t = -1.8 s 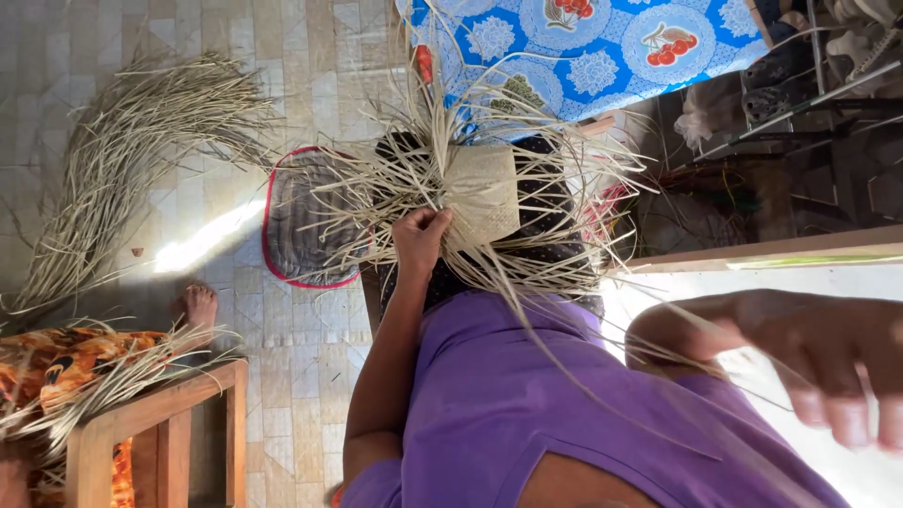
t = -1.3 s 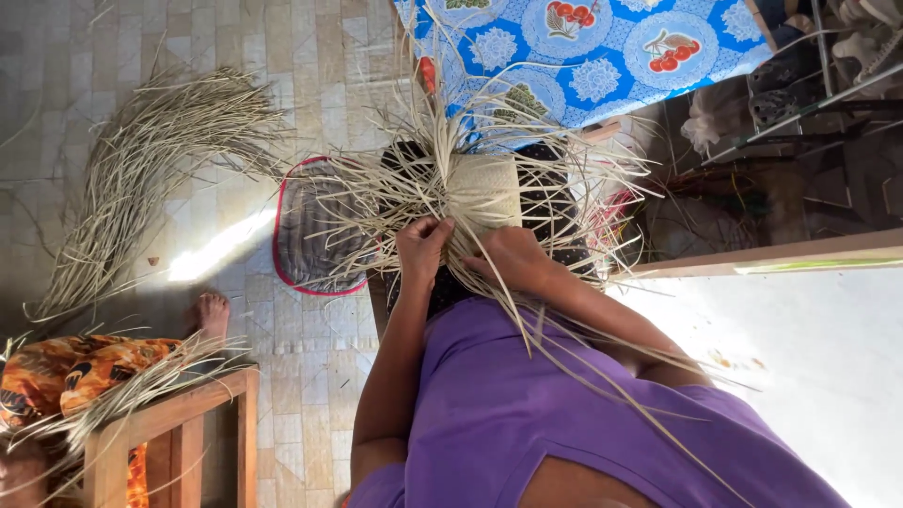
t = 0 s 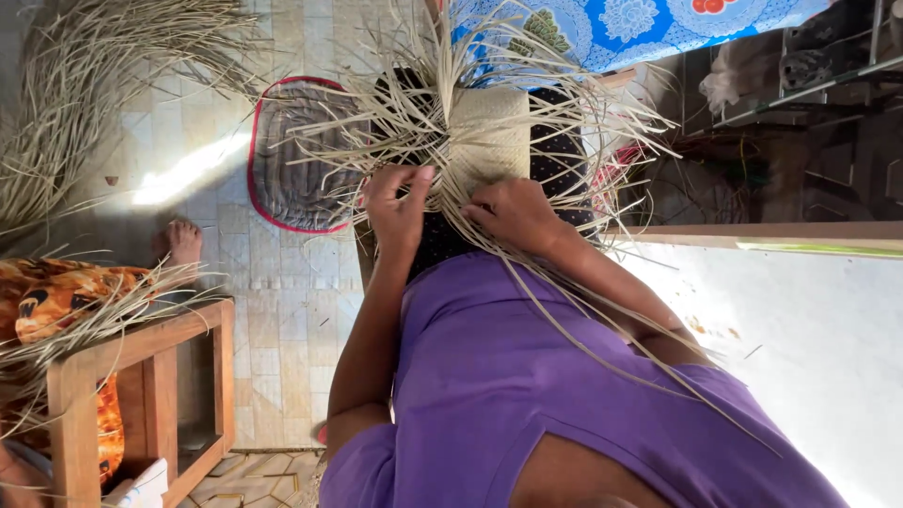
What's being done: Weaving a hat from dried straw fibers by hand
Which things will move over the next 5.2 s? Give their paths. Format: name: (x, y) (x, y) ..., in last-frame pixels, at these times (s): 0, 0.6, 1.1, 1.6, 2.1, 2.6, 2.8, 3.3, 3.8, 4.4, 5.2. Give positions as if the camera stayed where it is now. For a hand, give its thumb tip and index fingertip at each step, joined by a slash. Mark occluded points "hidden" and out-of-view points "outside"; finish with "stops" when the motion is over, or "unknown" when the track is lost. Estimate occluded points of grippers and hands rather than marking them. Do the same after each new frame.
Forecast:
partly woven straw hat with loose fibers: (473, 141) (474, 135) (481, 138) (490, 137) (495, 139) (488, 149) (474, 147) stops
left hand: (428, 168)/(426, 172) (453, 157)/(444, 168) (468, 160)/(457, 152) (450, 148)/(459, 181) (467, 150)/(473, 179) (465, 168)/(466, 181) (440, 163)/(451, 186) (355, 201)/(388, 233) (439, 160)/(436, 157) (436, 165)/(438, 167) (441, 174)/(442, 181)
right hand: (463, 206)/(480, 209) (469, 169)/(466, 164) (472, 154)/(461, 152) (413, 203)/(416, 201) (377, 285)/(388, 287) (396, 313)/(383, 320) (463, 202)/(481, 204) (461, 182)/(472, 188) (462, 182)/(473, 189) (463, 181)/(464, 187) (450, 170)/(445, 173)

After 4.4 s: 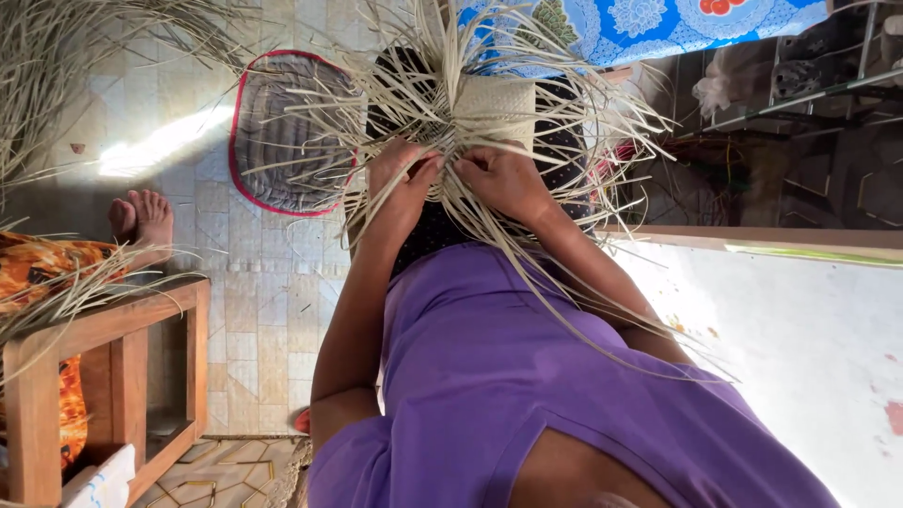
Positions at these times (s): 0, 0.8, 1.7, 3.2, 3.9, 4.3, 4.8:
left hand: (434, 152)/(435, 155) (439, 162)/(439, 169) (437, 167)/(447, 167) (438, 166)/(449, 172) (442, 164)/(449, 171) (455, 166)/(458, 174) (450, 155)/(453, 164)
right hand: (460, 171)/(460, 177) (447, 158)/(442, 160) (467, 193)/(487, 211) (456, 177)/(454, 181) (475, 183)/(508, 197) (468, 166)/(476, 182) (479, 194)/(468, 173)

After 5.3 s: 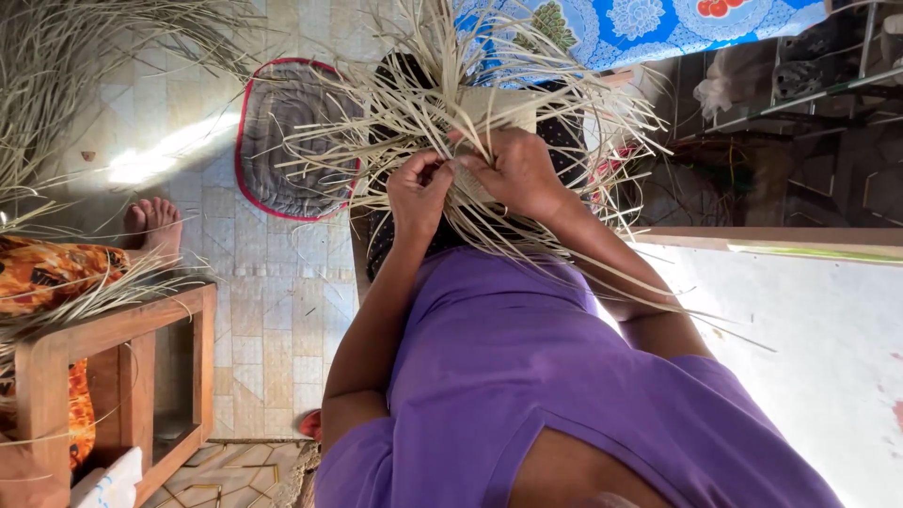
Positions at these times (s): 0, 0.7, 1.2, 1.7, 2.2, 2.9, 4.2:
left hand: (445, 162)/(449, 162) (448, 164)/(451, 163) (444, 159)/(449, 176) (450, 161)/(453, 161) (453, 153)/(454, 177) (452, 158)/(447, 152) (459, 153)/(452, 187)
right hand: (459, 161)/(475, 161) (463, 160)/(461, 153) (455, 141)/(444, 141) (649, 286)/(675, 270) (465, 232)/(467, 232) (464, 153)/(451, 145) (390, 336)/(404, 328)

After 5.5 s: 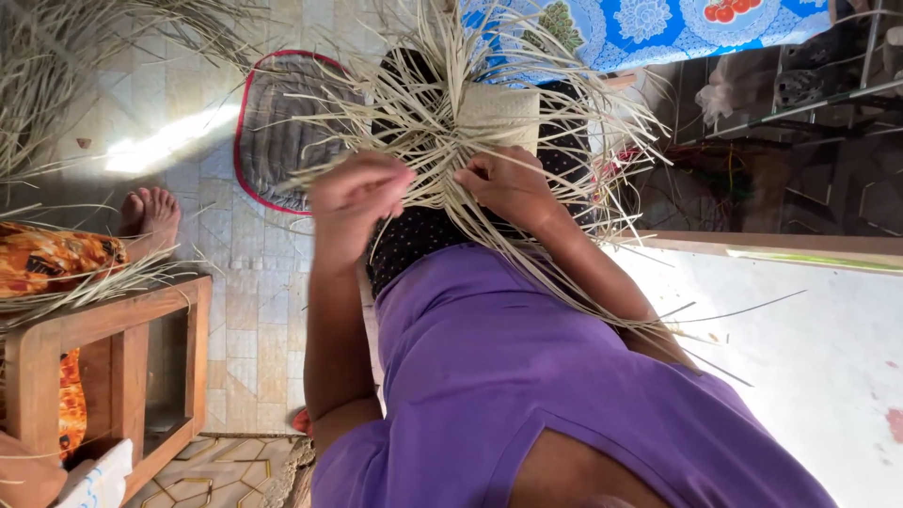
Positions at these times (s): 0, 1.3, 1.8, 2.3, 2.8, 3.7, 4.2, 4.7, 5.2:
left hand: (407, 183)/(406, 167) (434, 167)/(438, 175) (438, 170)/(446, 176) (445, 175)/(452, 178) (453, 173)/(461, 176) (442, 166)/(449, 167) (444, 168)/(449, 186) stops
right hand: (460, 169)/(471, 188) (452, 158)/(436, 157) (441, 174)/(455, 187) (480, 225)/(508, 244) (471, 192)/(476, 192) (452, 162)/(450, 153) (463, 191)/(474, 196) (482, 186)/(507, 191) (445, 158)/(453, 168)

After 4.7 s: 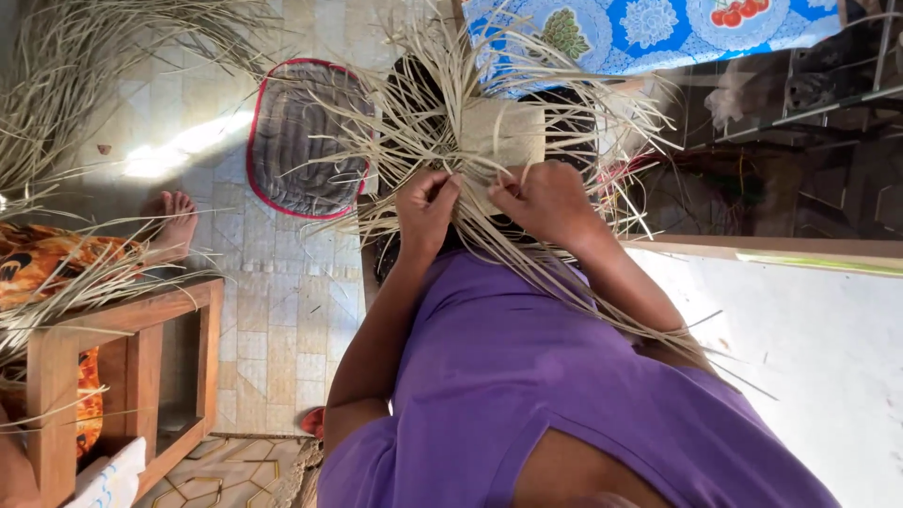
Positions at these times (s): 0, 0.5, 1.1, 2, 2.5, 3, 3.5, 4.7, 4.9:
right hand: (493, 192)/(517, 198) (456, 165)/(464, 175) (473, 173)/(478, 168) (470, 167)/(467, 162) (475, 164)/(474, 165) (453, 153)/(452, 154) (490, 202)/(504, 209) (473, 226)/(501, 224) (470, 220)/(498, 222)

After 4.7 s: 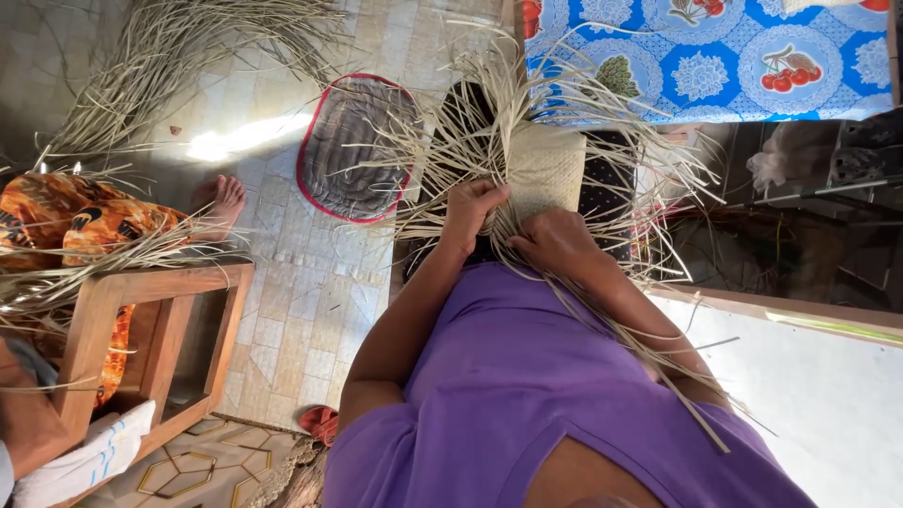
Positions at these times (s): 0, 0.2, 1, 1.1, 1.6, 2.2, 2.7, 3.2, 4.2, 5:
left hand: (506, 183)/(497, 208) (512, 181)/(503, 205) (508, 188)/(494, 213) (511, 198)/(503, 207) (502, 191)/(495, 206) (504, 186)/(490, 183) (505, 186)/(500, 180) (508, 190)/(504, 189) (504, 185)/(498, 181) (507, 193)/(496, 183)
right hand: (509, 244)/(536, 247) (507, 238)/(533, 244) (480, 165)/(520, 90) (455, 128)/(498, 46) (463, 65)/(488, 28) (522, 183)/(517, 173) (520, 186)/(513, 179) (521, 192)/(516, 182) (519, 184)/(505, 185) (516, 188)/(510, 177)

